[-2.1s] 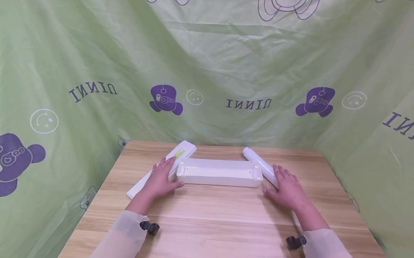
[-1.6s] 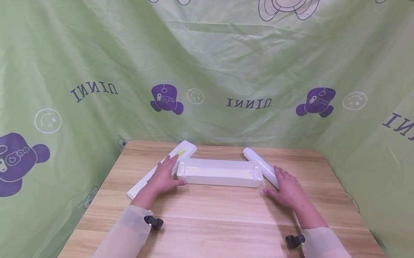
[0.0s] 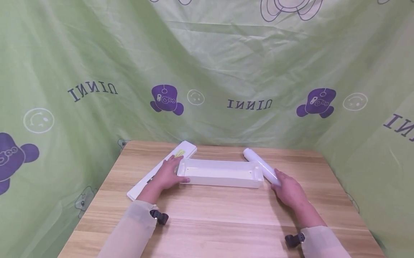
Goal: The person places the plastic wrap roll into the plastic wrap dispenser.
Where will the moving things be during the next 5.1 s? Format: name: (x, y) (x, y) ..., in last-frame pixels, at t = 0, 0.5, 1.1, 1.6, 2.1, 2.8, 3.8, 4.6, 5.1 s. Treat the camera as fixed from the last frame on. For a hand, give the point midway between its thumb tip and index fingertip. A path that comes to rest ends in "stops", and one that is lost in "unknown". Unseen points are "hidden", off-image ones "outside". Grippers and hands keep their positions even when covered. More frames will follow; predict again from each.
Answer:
plastic wrap roll: (273, 177) (275, 176) (277, 173) (277, 172) (277, 171) (275, 169) (271, 168) (268, 167) (264, 167)
right hand: (276, 178) (277, 177) (280, 175) (280, 173) (280, 171) (277, 169) (274, 168) (270, 168) (267, 169)

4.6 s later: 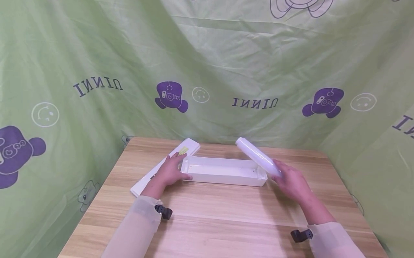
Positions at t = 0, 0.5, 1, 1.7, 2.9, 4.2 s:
plastic wrap roll: (272, 167) (268, 166) (266, 167) (262, 167) (252, 168) (242, 168)
right hand: (275, 168) (272, 168) (268, 169) (265, 169) (253, 168) (243, 169)

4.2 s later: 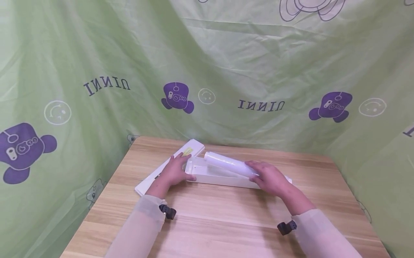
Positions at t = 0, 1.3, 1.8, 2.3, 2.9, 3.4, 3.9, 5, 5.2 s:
plastic wrap roll: (247, 170) (239, 169) (237, 168) (234, 168) (232, 169) (231, 168) stops
right hand: (248, 171) (241, 171) (239, 170) (236, 171) (233, 171) stops

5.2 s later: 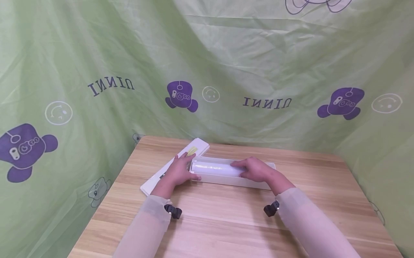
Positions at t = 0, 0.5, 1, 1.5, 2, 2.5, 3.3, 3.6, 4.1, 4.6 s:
right hand: (235, 171) (238, 169) (241, 168) (244, 169) (248, 170) (251, 171) (258, 172) (261, 172) (265, 172) (268, 173)

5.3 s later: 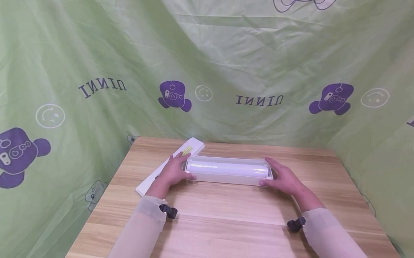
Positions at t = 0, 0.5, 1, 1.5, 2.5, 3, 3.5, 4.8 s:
left hand: (193, 166) (193, 166) (192, 166) (186, 165) (169, 172) (165, 176) (163, 179) (159, 176)

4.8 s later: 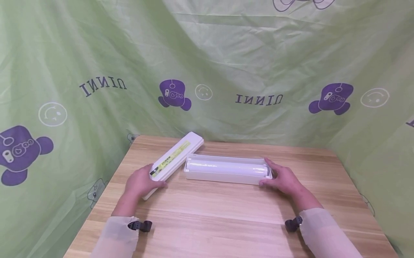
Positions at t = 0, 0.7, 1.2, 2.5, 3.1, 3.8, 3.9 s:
white dispenser lid with yellow-green label: (171, 159) (171, 156) (170, 154) (184, 154) (189, 155) (195, 156) (196, 156)
left hand: (159, 175) (157, 171) (156, 169) (167, 167) (172, 168) (177, 169) (177, 169)

